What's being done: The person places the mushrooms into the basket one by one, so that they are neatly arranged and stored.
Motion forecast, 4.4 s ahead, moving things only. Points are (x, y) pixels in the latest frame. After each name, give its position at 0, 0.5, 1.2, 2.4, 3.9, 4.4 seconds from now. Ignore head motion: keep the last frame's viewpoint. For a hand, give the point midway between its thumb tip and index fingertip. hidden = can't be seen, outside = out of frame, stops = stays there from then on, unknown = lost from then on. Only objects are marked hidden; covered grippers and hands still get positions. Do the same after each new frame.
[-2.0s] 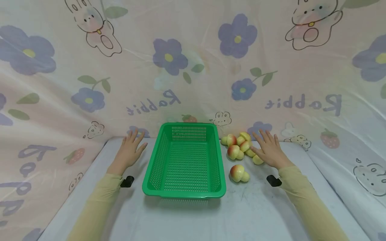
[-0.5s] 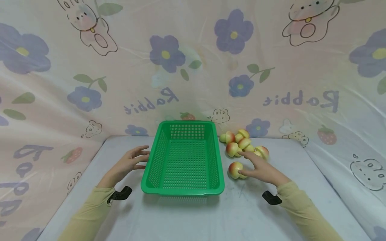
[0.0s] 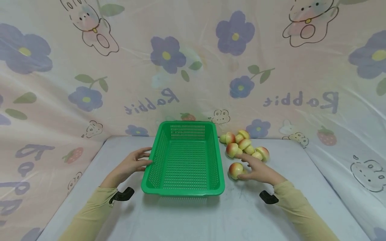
yellow toy mushroom with reddish cap: (237, 171) (237, 171) (237, 171) (232, 148) (194, 141) (186, 144)
right hand: (237, 167) (236, 169) (236, 170) (232, 148) (192, 137) (185, 140)

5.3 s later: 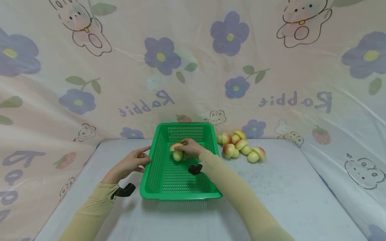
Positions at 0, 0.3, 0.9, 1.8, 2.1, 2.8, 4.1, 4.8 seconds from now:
right hand: (178, 145) (178, 148) (176, 149) (177, 147) (175, 147) (178, 144) (208, 139) (253, 143)

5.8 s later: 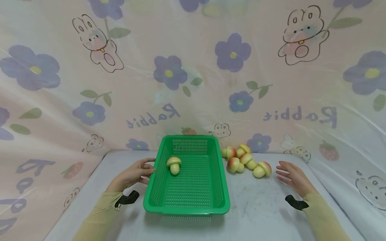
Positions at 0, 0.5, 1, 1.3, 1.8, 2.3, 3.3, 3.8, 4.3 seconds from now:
yellow toy mushroom with reddish cap: (262, 169) (262, 169) (262, 169) (262, 169) (261, 169) (261, 170) (255, 162) (243, 155) (228, 155)
right hand: (284, 163) (279, 163) (271, 162) (268, 161) (265, 163) (265, 165) (259, 159) (246, 152) (231, 151)

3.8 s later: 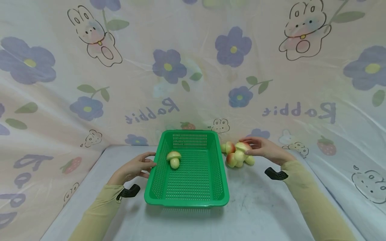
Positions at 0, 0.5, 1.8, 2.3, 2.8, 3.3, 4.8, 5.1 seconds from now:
yellow toy mushroom with reddish cap: (242, 151) (227, 151) (196, 153) (191, 155) (187, 156) (190, 158) (190, 160) (190, 161)
right hand: (245, 148) (230, 147) (198, 149) (191, 151) (187, 152) (189, 153) stops

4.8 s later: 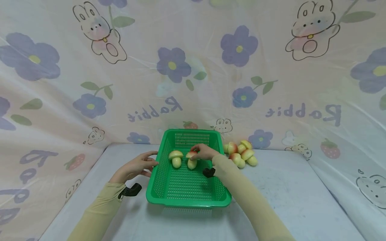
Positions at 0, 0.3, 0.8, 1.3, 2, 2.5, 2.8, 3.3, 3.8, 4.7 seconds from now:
right hand: (192, 155) (192, 156) (192, 155) (192, 153) (195, 154) (195, 156) (194, 155) (195, 152) (199, 148) (217, 139)

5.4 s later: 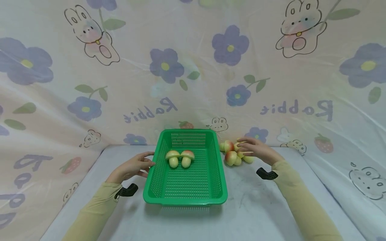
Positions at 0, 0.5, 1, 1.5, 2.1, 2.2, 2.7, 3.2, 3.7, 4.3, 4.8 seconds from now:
yellow toy mushroom with reddish cap: (246, 157) (246, 157) (246, 157) (246, 157) (245, 154) (245, 154) (245, 154) (248, 155) (253, 158) stops
right hand: (241, 144) (257, 148) (256, 153) (254, 153) (249, 152) (248, 151) (247, 151) (250, 152) (254, 155) stops

